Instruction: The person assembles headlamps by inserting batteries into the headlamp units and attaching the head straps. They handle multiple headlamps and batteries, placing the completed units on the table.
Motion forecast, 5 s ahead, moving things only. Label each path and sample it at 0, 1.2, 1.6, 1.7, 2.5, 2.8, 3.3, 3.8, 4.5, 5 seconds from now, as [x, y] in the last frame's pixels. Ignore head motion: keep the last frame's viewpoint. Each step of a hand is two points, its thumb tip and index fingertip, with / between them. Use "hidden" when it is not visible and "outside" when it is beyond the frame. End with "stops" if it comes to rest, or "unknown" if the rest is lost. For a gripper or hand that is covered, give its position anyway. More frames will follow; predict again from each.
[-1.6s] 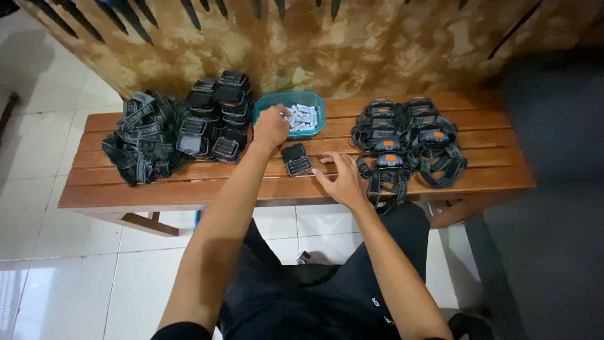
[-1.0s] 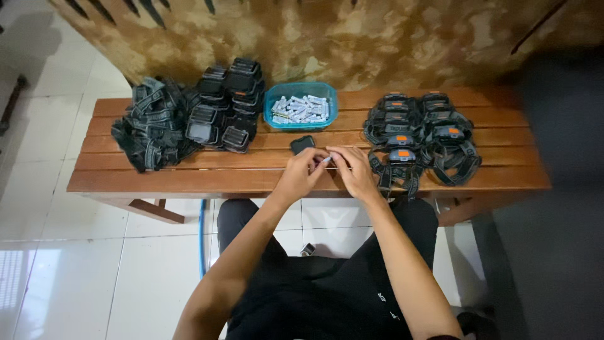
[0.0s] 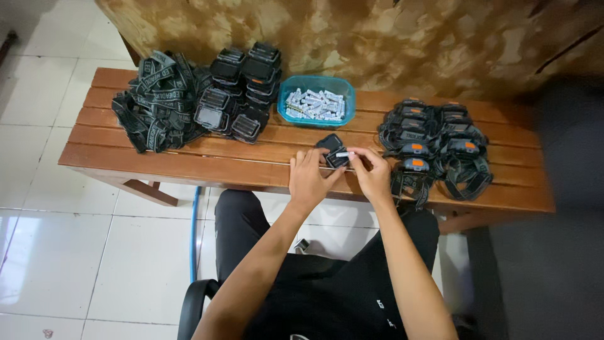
white AAA battery: [343, 154] [338, 161] [337, 161] [337, 161] [332, 161] [334, 160] [338, 158] [340, 157] hidden hidden
left hand: [344, 171]/[328, 154] [337, 177]/[327, 157] [336, 177]/[328, 156] [337, 177]/[328, 156] [333, 176]/[328, 153] [338, 172]/[329, 146] [325, 107]/[320, 101] [322, 108]/[316, 107] [335, 155]/[338, 149] [337, 162]/[341, 156]

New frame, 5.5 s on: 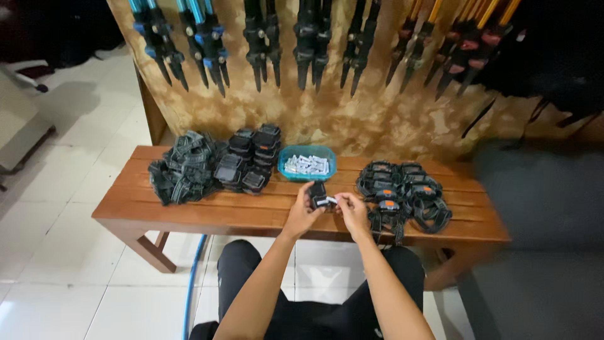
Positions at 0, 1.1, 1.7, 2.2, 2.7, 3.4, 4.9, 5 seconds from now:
left hand: [325, 210]/[314, 181] [322, 206]/[315, 192] [322, 204]/[318, 194] [323, 208]/[319, 187] [323, 207]/[321, 189] [322, 204]/[315, 189] [327, 207]/[321, 191] [327, 207]/[323, 194]
right hand: [338, 197]/[336, 195] [334, 194]/[337, 192] [331, 197]/[331, 191] [324, 196]/[323, 194] [324, 197]/[325, 195] [323, 203]/[320, 195] [327, 199]/[329, 198] [327, 201]/[329, 200]

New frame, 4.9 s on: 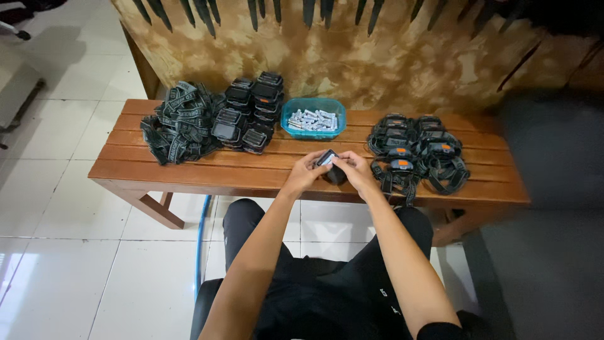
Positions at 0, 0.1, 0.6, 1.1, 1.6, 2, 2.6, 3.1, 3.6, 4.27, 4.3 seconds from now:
black headlamp unit: [329, 164] [331, 165] [329, 165] [334, 166] [341, 158] [341, 157] [337, 162] [339, 165] [340, 166] [319, 157] [319, 156]
white AAA battery: [325, 159] [327, 159] [326, 160] [332, 161] [338, 156] [337, 155] [335, 158] [339, 160] [341, 161] [322, 150] [322, 150]
white AAA battery: [327, 161] [329, 161] [328, 163] [333, 165] [339, 159] [340, 157] [337, 161] [340, 164] [341, 164] [322, 153] [322, 153]
white AAA battery: hidden hidden hidden hidden hidden hidden [324, 155] [335, 160] [357, 154] [365, 153] [365, 153]
left hand: [332, 166]/[326, 148] [332, 166]/[328, 152] [330, 167]/[327, 153] [330, 161]/[326, 152] [311, 121]/[313, 119] [313, 126]/[307, 122] [326, 160]/[324, 153] [333, 167]/[332, 158] [334, 163]/[324, 150] [318, 148]/[317, 141] [317, 148]/[317, 141]
right hand: [332, 158]/[335, 156] [332, 160]/[335, 158] [333, 159]/[336, 158] [334, 159]/[337, 153] [342, 152]/[348, 147] [344, 153]/[347, 149] [346, 155]/[348, 156] [344, 159]/[346, 153] [367, 152]/[363, 151] [361, 152]/[365, 146] [358, 153]/[364, 146]

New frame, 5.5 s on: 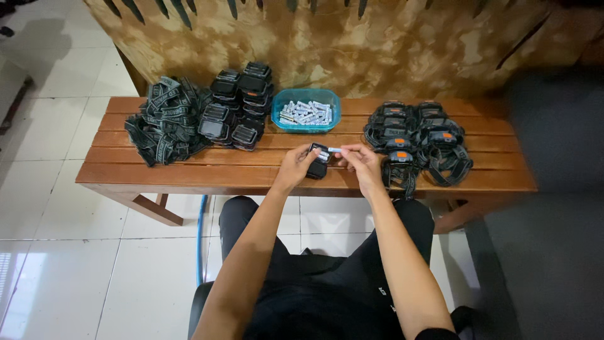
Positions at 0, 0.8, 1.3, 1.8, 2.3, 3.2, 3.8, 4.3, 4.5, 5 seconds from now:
black headlamp unit: [318, 160] [320, 162] [320, 162] [324, 160] [331, 155] [328, 161] [330, 163] [372, 115] [383, 107] [368, 121]
white AAA battery: [323, 154] [324, 156] [324, 158] [328, 153] [334, 150] hidden hidden hidden hidden hidden
left hand: [320, 151]/[321, 144] [320, 155]/[325, 146] [323, 156]/[327, 148] [320, 152]/[323, 142] [323, 164]/[323, 148] [324, 153]/[320, 157] [327, 154]/[318, 157] [319, 150]/[320, 158] stops
right hand: [342, 150]/[342, 145] [332, 156]/[335, 143] [331, 159]/[332, 150] [334, 153]/[334, 147] [341, 150]/[344, 143] [327, 161]/[328, 149] [324, 170]/[332, 153] [356, 119]/[378, 100] [367, 112]/[387, 94] [352, 124]/[369, 109]

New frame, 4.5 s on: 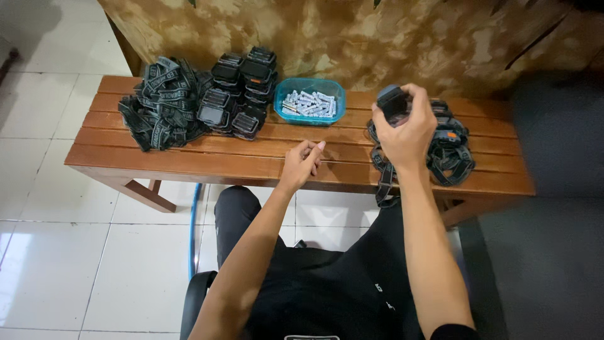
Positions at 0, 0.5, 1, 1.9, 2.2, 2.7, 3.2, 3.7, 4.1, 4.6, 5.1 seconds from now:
black headlamp unit: [394, 104] [377, 117] [360, 145] [333, 146] [334, 148] [332, 149] stops
left hand: [323, 145]/[322, 152] [323, 146]/[322, 154] [322, 146]/[321, 154] [329, 152]/[324, 143] [329, 153]/[324, 145] [324, 150]/[323, 144] [324, 150]/[323, 146] [322, 150]/[323, 147] [323, 151]/[322, 146] [324, 151]/[324, 146] [321, 147]/[322, 138]
right hand: [376, 108]/[399, 91] [360, 119]/[378, 105] [344, 144]/[362, 140] [328, 143]/[330, 141] [329, 145]/[333, 142] [329, 147]/[331, 141] [328, 151]/[331, 143] [329, 151]/[333, 143] [329, 151]/[332, 142] [329, 152]/[333, 142] [324, 155]/[334, 133]

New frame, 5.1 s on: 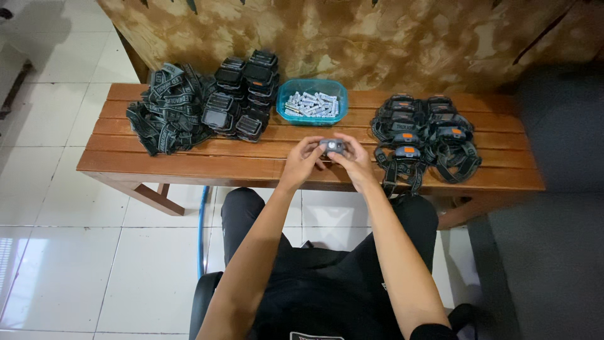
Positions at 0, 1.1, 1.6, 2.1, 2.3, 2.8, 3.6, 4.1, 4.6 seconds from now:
left hand: [324, 146]/[325, 137] [314, 138]/[318, 136] [326, 144]/[325, 133] [316, 140]/[324, 136] [315, 141]/[319, 132] [311, 143]/[317, 135] [211, 134]/[226, 136] [177, 107]/[174, 98] [169, 93]/[158, 88]
right hand: [328, 154]/[337, 132] [333, 152]/[341, 139] [338, 149]/[341, 142] [333, 150]/[339, 133] [337, 147]/[340, 139] [336, 149]/[342, 133] [336, 148]/[345, 137] [338, 149]/[345, 142] [337, 150]/[344, 142]

